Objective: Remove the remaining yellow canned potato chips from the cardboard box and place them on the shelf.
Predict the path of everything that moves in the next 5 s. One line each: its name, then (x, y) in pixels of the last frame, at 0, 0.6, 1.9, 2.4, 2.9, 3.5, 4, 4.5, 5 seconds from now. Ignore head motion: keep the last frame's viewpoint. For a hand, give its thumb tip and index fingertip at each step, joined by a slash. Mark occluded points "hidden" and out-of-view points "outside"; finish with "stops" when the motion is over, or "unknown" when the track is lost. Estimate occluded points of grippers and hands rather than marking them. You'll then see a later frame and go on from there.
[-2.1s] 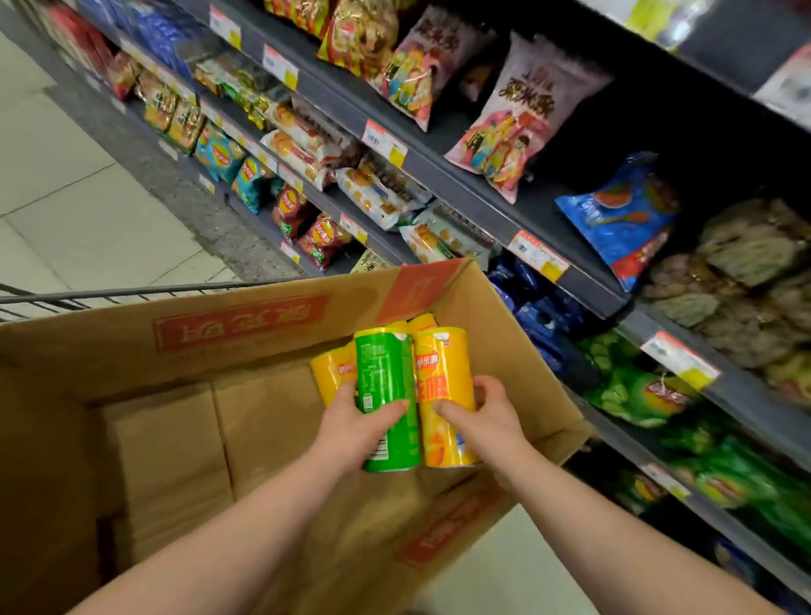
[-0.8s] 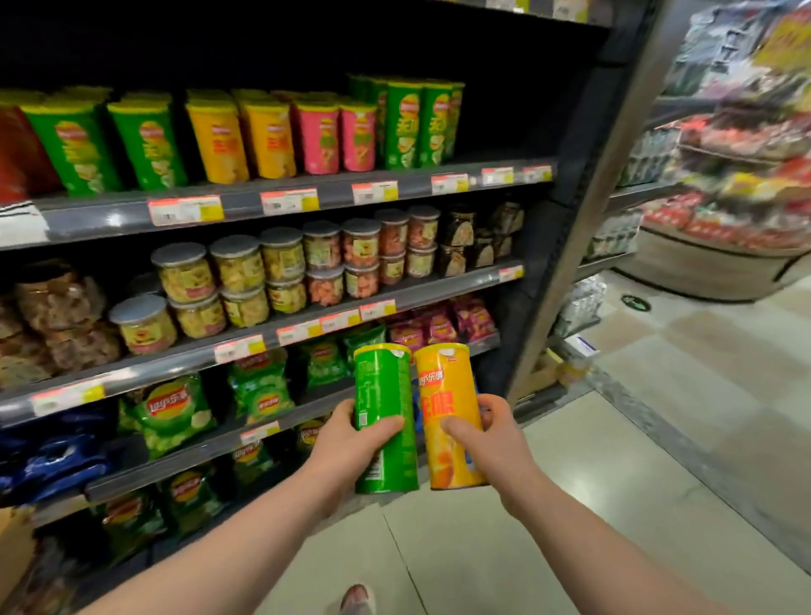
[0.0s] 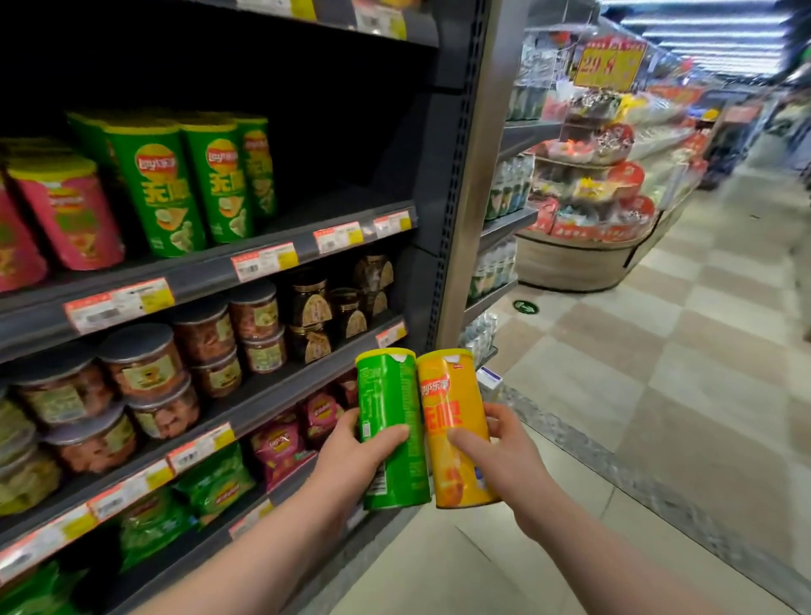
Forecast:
green Lay's chip can: (392, 429) (481, 325) (317, 192) (324, 176) (325, 168) (296, 174) (297, 175) (284, 173) (282, 172)
yellow Lay's chip can: (456, 429) (505, 319) (342, 157) (314, 161) (323, 144) (323, 144) (323, 144) (323, 144) (316, 154)
left hand: (405, 421)/(378, 403) (467, 326)/(450, 323) (312, 204)/(299, 193) (326, 186)/(283, 185) (318, 188)/(306, 171) (310, 244)/(293, 242) stops
right hand: (449, 425)/(473, 401) (495, 323)/(498, 307) (337, 162)/(340, 153) (315, 174)/(315, 153) (314, 165)/(301, 169) (283, 200)/(286, 173) (293, 210)/(293, 177) (283, 213)/(282, 186) (306, 176)/(322, 158)

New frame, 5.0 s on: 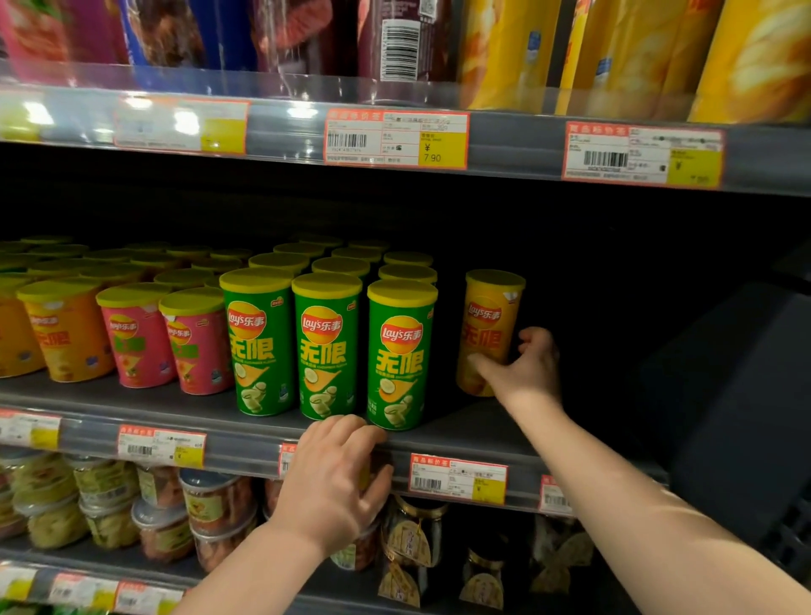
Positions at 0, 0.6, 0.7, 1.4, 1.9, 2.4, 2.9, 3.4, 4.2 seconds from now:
left hand: (391, 468)/(383, 446) (393, 466)/(384, 443) (393, 467)/(384, 445) (392, 488)/(378, 452) (390, 574)/(403, 506) outside outside unknown
right hand: (471, 354)/(517, 331) (468, 354)/(493, 325) (468, 354)/(492, 327) (486, 394)/(495, 365) (441, 540)/(452, 493) outside outside outside outside

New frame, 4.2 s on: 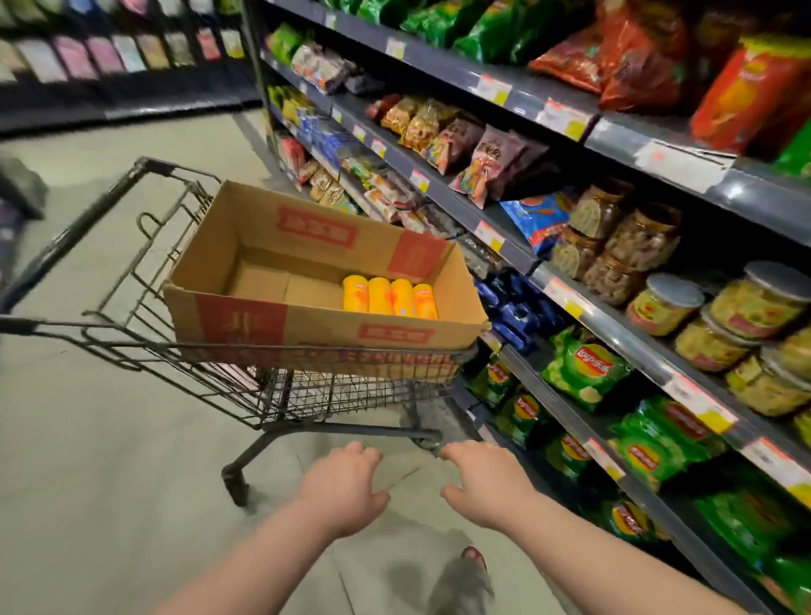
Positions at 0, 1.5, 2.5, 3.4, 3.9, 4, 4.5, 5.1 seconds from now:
yellow Lay's chip can: (356, 294) (356, 294) (350, 307) (403, 269) (488, 300) (502, 325) (633, 614) outside
yellow Lay's chip can: (379, 297) (379, 297) (374, 302) (431, 269) (522, 305) (537, 333) outside outside
left hand: (388, 488)/(380, 452) (356, 297)/(351, 291) (359, 309)/(340, 314) (411, 274)/(399, 273) (490, 310)/(485, 294) (503, 335)/(501, 319) outside/(633, 597) outside
right hand: (442, 480)/(438, 449) (395, 295)/(398, 292) (364, 306)/(386, 301) (418, 271)/(440, 271) (504, 315)/(531, 305) (519, 340)/(550, 332) outside unknown

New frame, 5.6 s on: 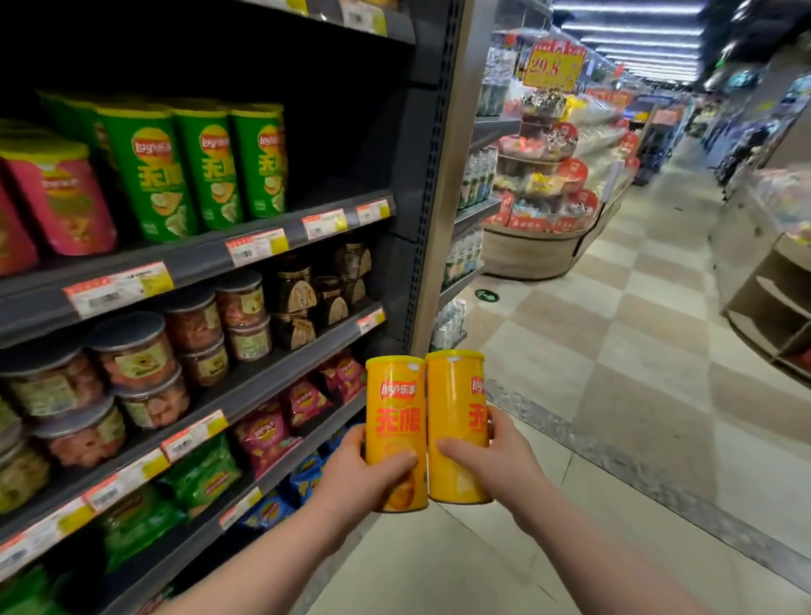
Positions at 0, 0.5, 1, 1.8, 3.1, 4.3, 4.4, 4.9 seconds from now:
yellow Lay's chip can: (397, 432) (406, 346) (434, 282) (368, 188) (325, 147) (289, 153) stops
yellow Lay's chip can: (457, 426) (452, 345) (460, 278) (392, 184) (327, 151) (332, 145) stops
left hand: (419, 450)/(389, 426) (422, 356)/(390, 346) (440, 293)/(414, 288) (374, 203)/(356, 193) (335, 167)/(317, 151) (339, 219)/(322, 228) (340, 218)/(324, 228) (339, 226)/(323, 225)
right hand: (437, 437)/(470, 400) (438, 351)/(456, 328) (452, 287)/(457, 266) (385, 189)/(393, 172) (322, 170)/(331, 148) (290, 179)/(288, 161) (289, 180)/(284, 159) (318, 160)/(328, 149)

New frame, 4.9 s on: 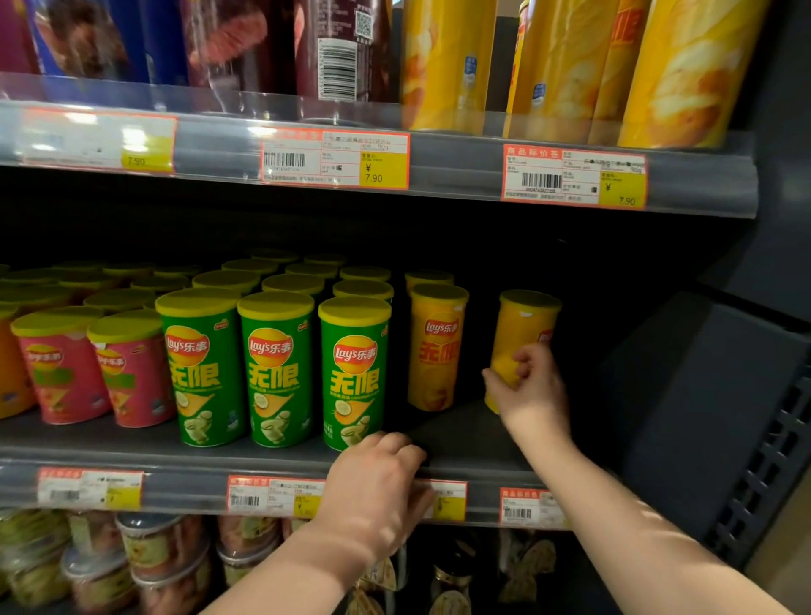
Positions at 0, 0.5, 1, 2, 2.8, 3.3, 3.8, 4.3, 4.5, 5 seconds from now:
yellow Lay's chip can: (521, 350) (501, 352) (500, 350) (502, 351) (502, 351) (502, 351) hidden hidden hidden hidden
left hand: (438, 508)/(424, 484) (436, 522)/(422, 488) (436, 519)/(419, 493) (459, 574)/(461, 491) outside unknown
right hand: (483, 368)/(510, 356) (472, 391)/(512, 364) (470, 391)/(511, 364) (481, 548)/(495, 497) outside outside unknown

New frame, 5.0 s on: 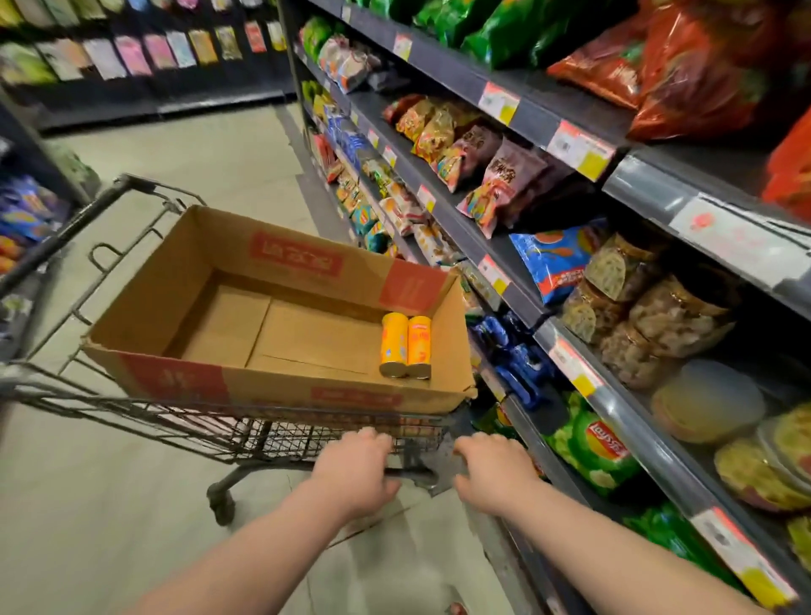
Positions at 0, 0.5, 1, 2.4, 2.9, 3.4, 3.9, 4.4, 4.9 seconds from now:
yellow Lay's chip can: (394, 344) (394, 344) (394, 344) (385, 342) (375, 337) (412, 302) (496, 365) outside outside
yellow Lay's chip can: (419, 346) (419, 346) (419, 346) (413, 347) (405, 346) (447, 315) (536, 401) outside hidden
left hand: (399, 473)/(388, 443) (406, 404)/(396, 384) (378, 341)/(374, 330) (394, 344)/(380, 350) (387, 343)/(367, 342) (422, 313)/(409, 301) (504, 384)/(500, 354) outside unknown
right hand: (450, 471)/(455, 448) (448, 407)/(451, 396) (421, 337)/(427, 332) (400, 352)/(426, 350) (390, 346)/(410, 351) (430, 317)/(452, 316) (509, 400)/(544, 404) outside unknown

